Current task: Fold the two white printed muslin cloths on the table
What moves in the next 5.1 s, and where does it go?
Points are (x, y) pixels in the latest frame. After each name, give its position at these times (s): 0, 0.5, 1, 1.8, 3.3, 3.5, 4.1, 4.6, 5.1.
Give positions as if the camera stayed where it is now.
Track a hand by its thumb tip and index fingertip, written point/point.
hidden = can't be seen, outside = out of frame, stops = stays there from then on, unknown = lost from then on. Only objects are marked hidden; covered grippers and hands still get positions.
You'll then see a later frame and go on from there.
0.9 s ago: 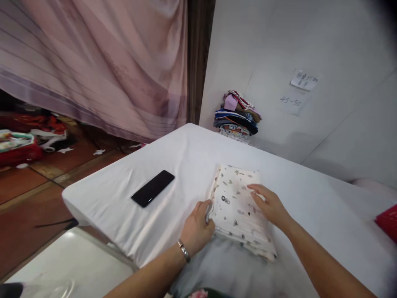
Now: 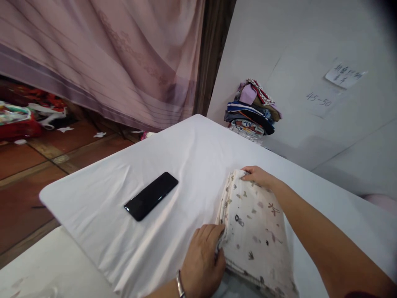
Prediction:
left hand: (218, 252)/(227, 229) (219, 250)/(226, 229) (221, 250)/(231, 230) (235, 178)/(233, 182) unknown
right hand: (243, 178)/(239, 174) (243, 177)/(236, 168) (233, 193)/(238, 196) (272, 189)/(270, 188) (276, 185)/(270, 180) (276, 184)/(271, 184) (277, 184)/(273, 180) (274, 184)/(274, 179) (260, 205)/(265, 193)

